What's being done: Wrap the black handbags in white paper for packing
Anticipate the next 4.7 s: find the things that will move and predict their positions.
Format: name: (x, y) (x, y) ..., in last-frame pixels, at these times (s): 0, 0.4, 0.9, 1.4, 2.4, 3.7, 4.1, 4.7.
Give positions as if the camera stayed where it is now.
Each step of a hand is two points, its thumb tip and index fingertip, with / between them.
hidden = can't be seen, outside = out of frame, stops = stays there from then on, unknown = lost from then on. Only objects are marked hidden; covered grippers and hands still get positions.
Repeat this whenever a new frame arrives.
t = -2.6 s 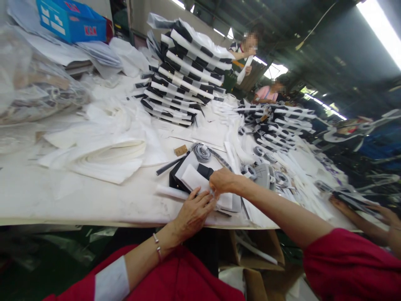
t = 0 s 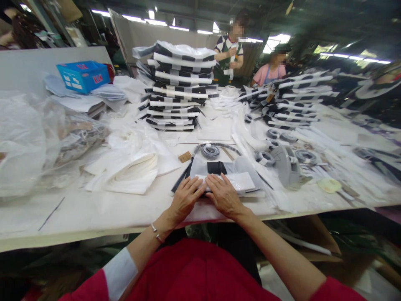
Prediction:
left hand: (198, 193)/(206, 186) (200, 192)/(206, 184) (197, 186)/(206, 177) (197, 178)/(204, 171) (193, 195)/(205, 188) (195, 188)/(206, 180) (190, 191)/(202, 183) (189, 191)/(203, 183)
right hand: (207, 193)/(205, 180) (205, 193)/(205, 179) (201, 190)/(206, 174) (204, 183)/(201, 164) (240, 173)/(234, 165) (208, 189)/(207, 182) (279, 169)/(276, 170) (277, 179)/(278, 183)

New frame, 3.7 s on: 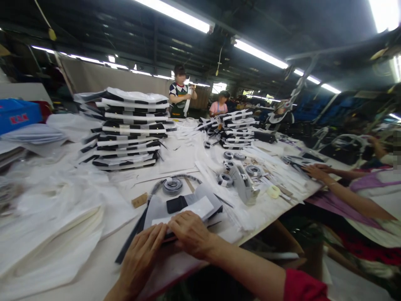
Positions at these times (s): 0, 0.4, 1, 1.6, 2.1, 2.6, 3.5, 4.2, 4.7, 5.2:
black handbag in white paper: (182, 211) (182, 211) (182, 211) (182, 211) (182, 211) (182, 211) (182, 211) (177, 207) (172, 208) (172, 211)
translucent white paper strip: hidden hidden hidden (207, 216) (162, 229) (160, 221) (158, 242) (147, 250) (132, 253) (152, 253)
left hand: (155, 241)/(167, 227) (149, 249)/(162, 232) (147, 249)/(163, 232) (150, 248)/(162, 234) (149, 251)/(160, 232) (149, 252)/(161, 231) (152, 247)/(159, 229) (128, 252)/(141, 222) (126, 252)/(129, 232) (134, 250)/(137, 229)
right hand: (172, 236)/(170, 227) (236, 190)/(235, 192) (238, 200)/(240, 203) (198, 203)/(201, 206) (189, 210)/(184, 208) (186, 186)/(177, 187) (169, 199)/(160, 203) (217, 241)/(216, 251) unknown

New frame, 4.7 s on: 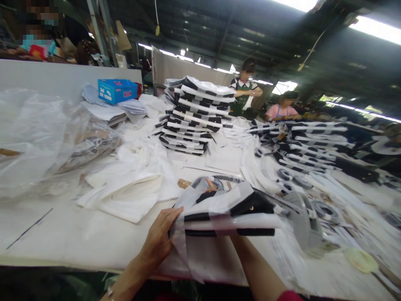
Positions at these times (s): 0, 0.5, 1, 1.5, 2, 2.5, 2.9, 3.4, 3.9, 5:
black handbag in white paper: (222, 209) (222, 212) (223, 223) stops
translucent white paper strip: (180, 230) (191, 238) (207, 246) (198, 266) (200, 265) (198, 273) (198, 275) (197, 277) (196, 266) (207, 220)
left hand: (175, 225)/(182, 210) (180, 227)/(188, 211) (195, 233)/(205, 224) (196, 236)/(206, 226) (195, 236)/(204, 229) (205, 245)/(204, 233) (201, 240)/(204, 232) (199, 240)/(203, 241) (198, 240)/(203, 240) (198, 227)/(198, 234)

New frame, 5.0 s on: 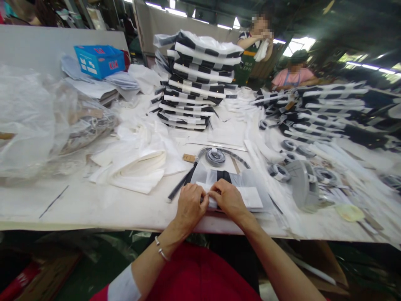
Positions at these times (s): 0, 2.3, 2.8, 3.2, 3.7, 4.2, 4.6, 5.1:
left hand: (204, 194)/(204, 199) (205, 210)/(217, 201) (208, 213)/(217, 202) (210, 214)/(217, 202) (208, 211)/(216, 201) stops
right hand: (211, 192)/(213, 195) (333, 192)/(337, 197) (323, 208)/(328, 218) (257, 195)/(258, 198) (213, 201)/(213, 198) (207, 198)/(209, 190) (213, 174)/(214, 164) (224, 176)/(222, 172)

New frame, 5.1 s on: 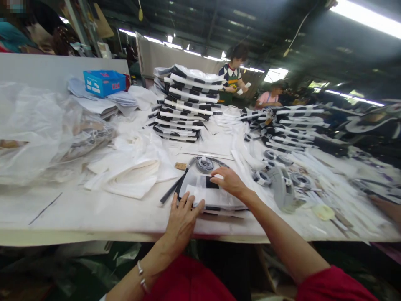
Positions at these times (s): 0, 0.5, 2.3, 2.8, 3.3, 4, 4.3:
black handbag in white paper: (212, 191) (213, 192) (216, 192) (231, 190) (247, 187) (278, 160) (266, 157)
left hand: (195, 212)/(204, 201) (200, 195)/(196, 180) (194, 226)/(196, 210) unknown
right hand: (211, 180)/(210, 177) (233, 199)/(230, 186) unknown

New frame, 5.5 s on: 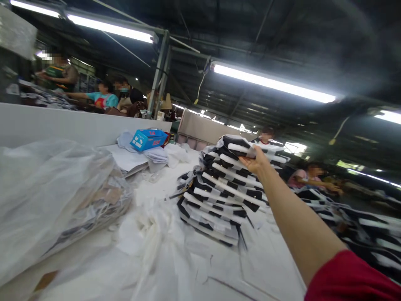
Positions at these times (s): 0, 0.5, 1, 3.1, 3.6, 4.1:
right hand: (250, 147)/(247, 152) (258, 153)/(249, 162) unknown

